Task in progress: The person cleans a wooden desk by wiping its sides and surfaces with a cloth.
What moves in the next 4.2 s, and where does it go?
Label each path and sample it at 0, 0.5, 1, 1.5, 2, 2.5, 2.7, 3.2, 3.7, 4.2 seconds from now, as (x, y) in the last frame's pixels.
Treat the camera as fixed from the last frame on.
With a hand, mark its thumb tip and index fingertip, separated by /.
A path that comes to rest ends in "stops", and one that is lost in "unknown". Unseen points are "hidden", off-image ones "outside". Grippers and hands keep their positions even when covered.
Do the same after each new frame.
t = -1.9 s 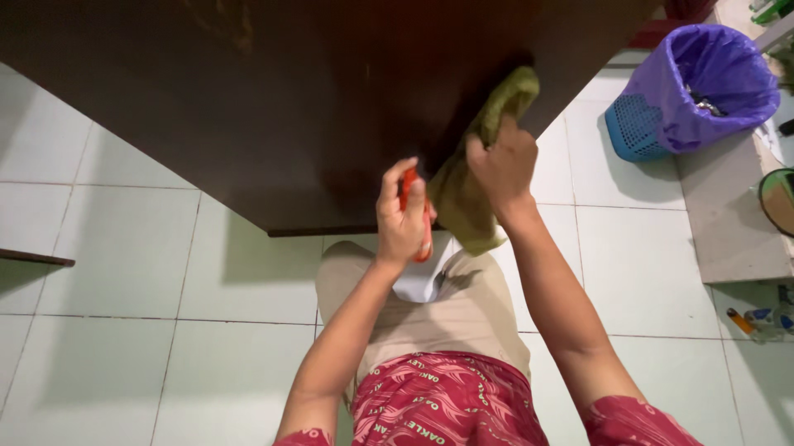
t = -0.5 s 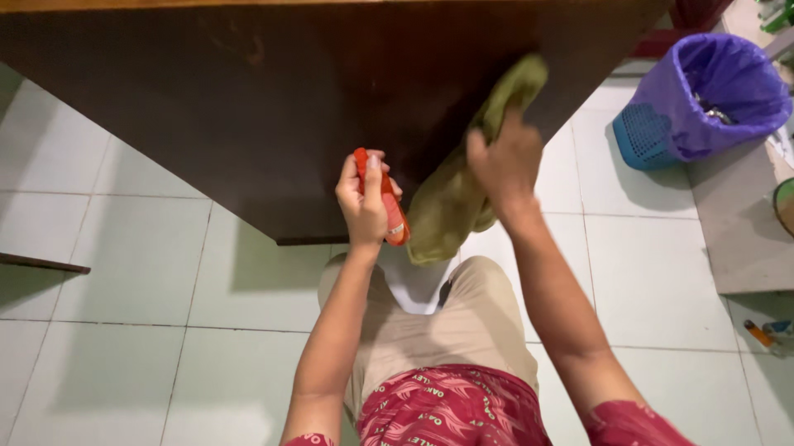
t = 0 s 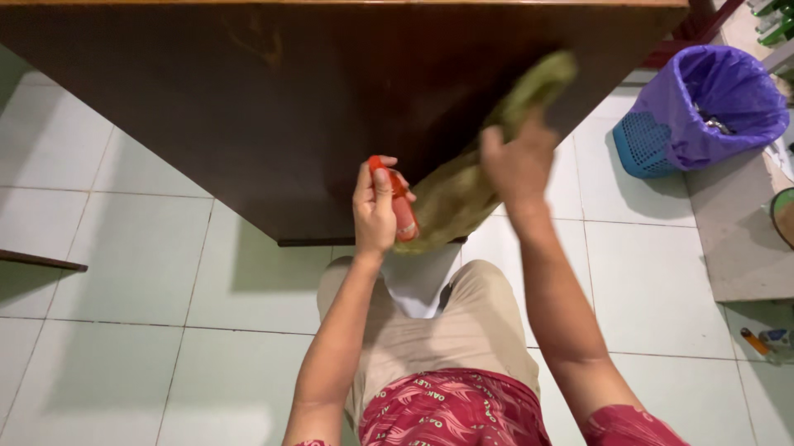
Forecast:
olive green cloth: (478, 167) (467, 158) (421, 169) (447, 142) (467, 149) (470, 193) (479, 167) (463, 193) (433, 157) (510, 128)
small orange spray bottle: (396, 199) (394, 206) (386, 209) (394, 218) (397, 224) (388, 230) (397, 233) (389, 237) (396, 240) (404, 240)
left hand: (381, 169)/(397, 164) (377, 171)/(401, 183) (365, 172)/(393, 192) (377, 179)/(403, 200) (383, 185)/(407, 207) (373, 194)/(397, 214) (384, 196)/(406, 218) (376, 199)/(398, 220) (383, 202)/(404, 223) (392, 202)/(414, 223)
right hand: (492, 124)/(512, 105) (472, 122)/(490, 90) (412, 152)/(424, 144) (426, 125)/(446, 115) (461, 90)/(486, 75) (475, 164)/(493, 169) (468, 125)/(489, 118) (480, 166)/(495, 166) (416, 160)/(433, 150) (485, 106)/(510, 96)

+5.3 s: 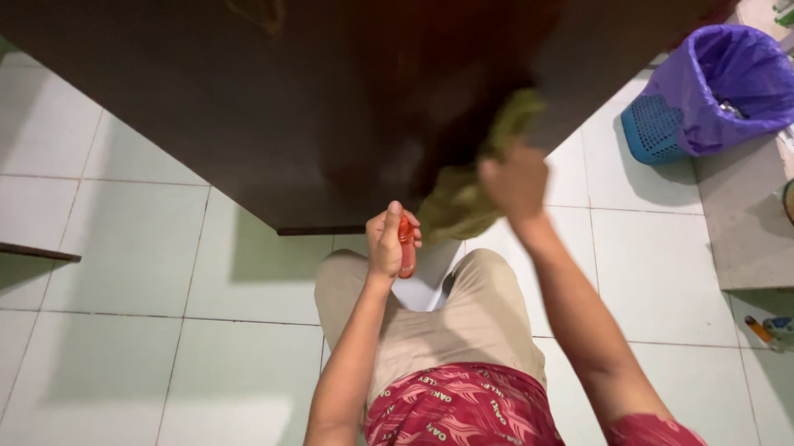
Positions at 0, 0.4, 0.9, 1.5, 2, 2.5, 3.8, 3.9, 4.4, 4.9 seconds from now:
olive green cloth: (478, 180) (501, 132) (472, 163) (456, 177) (443, 173) (442, 195) (453, 182) (463, 171) (448, 194) (431, 209)
small orange spray bottle: (406, 243) (401, 240) (381, 236) (402, 215) (402, 212) (413, 224) (415, 220) (418, 221) (417, 224) (413, 228)
left hand: (393, 205)/(415, 225) (387, 206)/(410, 224) (368, 203)/(389, 223) (401, 198)/(407, 215) (397, 195)/(410, 209) (409, 200)/(416, 219) (409, 198)/(423, 217) (412, 198)/(425, 218) (412, 202)/(424, 222) (408, 206)/(420, 225)
right hand: (491, 156)/(502, 142) (454, 137)/(473, 134) (477, 119)/(494, 116) (460, 166)/(478, 161) (455, 157)/(461, 142) (445, 174)/(442, 151) (459, 159)/(462, 147) (462, 147)/(465, 133) (444, 170)/(443, 155) (419, 174)/(414, 161)

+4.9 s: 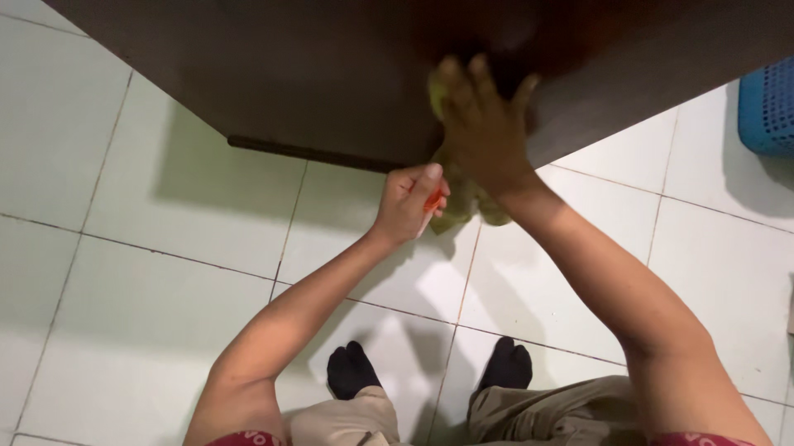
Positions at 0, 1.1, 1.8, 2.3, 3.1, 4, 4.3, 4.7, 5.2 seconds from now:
olive green cloth: (464, 173) (516, 152) (503, 159) (459, 181) (463, 190) (474, 191) (464, 161) (467, 207) (463, 212)
small orange spray bottle: (432, 202) (430, 212) (433, 215) (432, 216) (433, 216) (428, 217) stops
left hand: (434, 168)/(443, 198) (436, 179)/(440, 208) (440, 183)/(443, 214) (437, 186)/(440, 214) (437, 187)/(440, 216) (437, 191)/(435, 222) stops
right hand: (462, 116)/(461, 93) (536, 114)/(543, 90) (544, 120)/(546, 111) (455, 156)/(452, 135) (460, 165)/(452, 142) (485, 162)/(484, 148) (480, 127)/(490, 96) (464, 177)/(448, 155) (445, 173)/(428, 151)

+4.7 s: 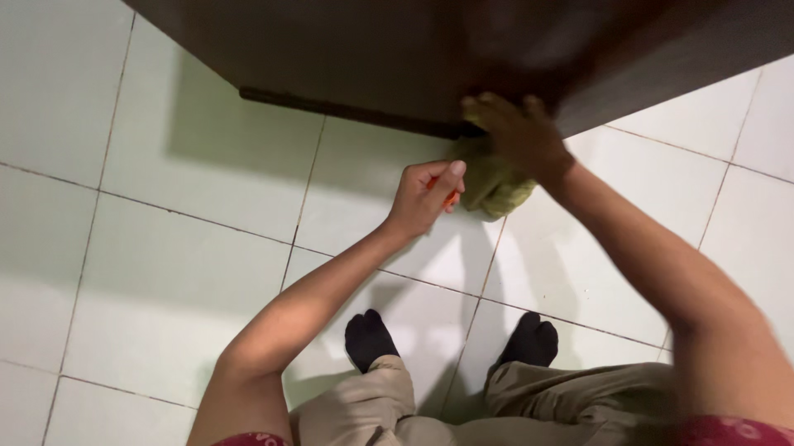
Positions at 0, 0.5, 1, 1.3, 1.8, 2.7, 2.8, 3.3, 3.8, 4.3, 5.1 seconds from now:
olive green cloth: (493, 170) (487, 175) (506, 165) (496, 182) (503, 174) (529, 202) (527, 191) (526, 202) (546, 221) (525, 203) (546, 221)
small orange spray bottle: (449, 195) (450, 194) (444, 189) (447, 194) (445, 194) (443, 189) (446, 191) (449, 194) (454, 199) (453, 200) (438, 175)
left hand: (459, 165)/(454, 198) (460, 163)/(456, 194) (459, 163)/(453, 194) (461, 168)/(456, 198) (461, 170)/(451, 200) (464, 169)/(451, 200) (467, 168)/(454, 200) (468, 171)/(454, 203) (476, 179)/(458, 212) (474, 182)/(458, 213) (460, 151)/(456, 180)
right hand: (491, 135)/(474, 109) (469, 130)/(451, 104) (522, 140)/(516, 117) (465, 136)/(438, 113) (514, 146)/(499, 124) (504, 173)/(500, 158) (486, 169)/(483, 155) (490, 168)/(484, 146) (522, 190)/(533, 161) (479, 170)/(476, 144) (499, 181)/(484, 147)

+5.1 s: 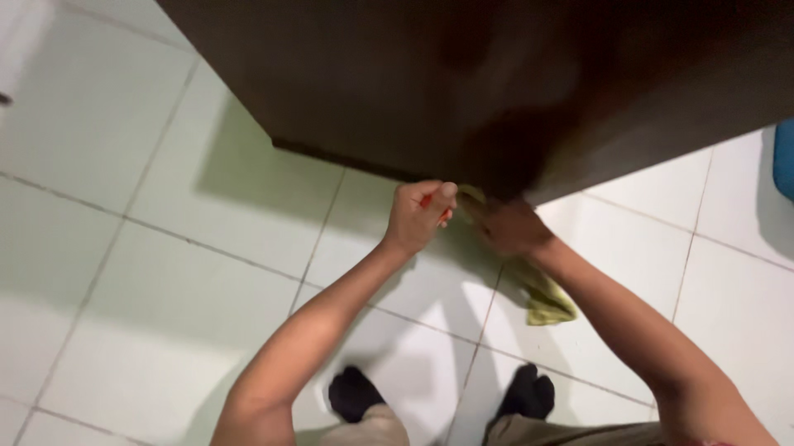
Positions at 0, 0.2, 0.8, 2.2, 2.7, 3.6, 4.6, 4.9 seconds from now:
olive green cloth: (524, 263) (468, 233) (582, 277) (634, 217) (664, 219) (634, 264) (541, 242) outside
small orange spray bottle: (435, 207) (454, 178) (640, 206) (458, 276) (451, 207) (406, 161) (421, 181) (432, 181)
left hand: (454, 186)/(449, 214) (474, 152)/(476, 179) outside/(618, 216) unknown
right hand: (483, 227)/(471, 199) (469, 207)/(468, 180) (553, 240)/(616, 184) unknown

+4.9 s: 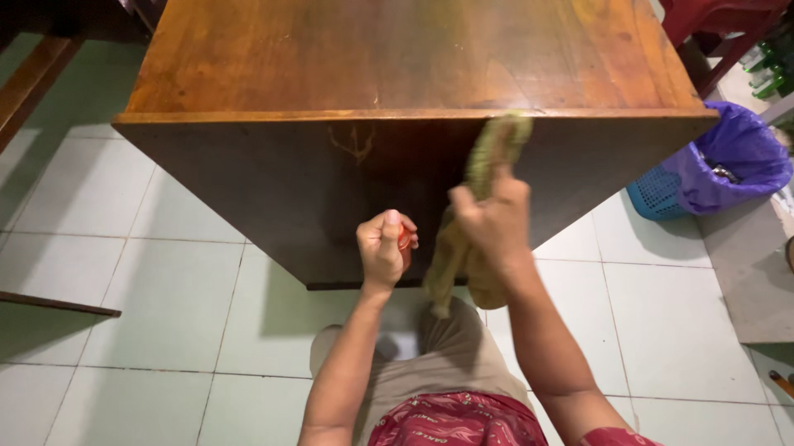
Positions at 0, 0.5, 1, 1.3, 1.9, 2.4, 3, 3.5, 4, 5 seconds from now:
olive green cloth: (474, 223) (463, 239) (454, 245) (440, 219) (445, 235) (445, 223) (436, 233) (461, 221) (465, 216) (459, 232)
left hand: (392, 213)/(412, 232) (384, 215)/(406, 233) (378, 218)/(400, 235) (391, 221)/(411, 238) (392, 223)/(411, 240) (401, 222)/(416, 242) (400, 221)/(415, 243) (405, 223)/(421, 242) (405, 224)/(422, 244) (390, 224)/(410, 241)
right hand: (465, 185)/(507, 122) (479, 191)/(517, 136) (458, 205)/(483, 164) (426, 203)/(452, 139) (434, 211)/(454, 152) (433, 204)/(447, 146) (430, 210)/(445, 151) (451, 193)/(485, 129) (466, 179)/(507, 113) (464, 192)/(498, 131)

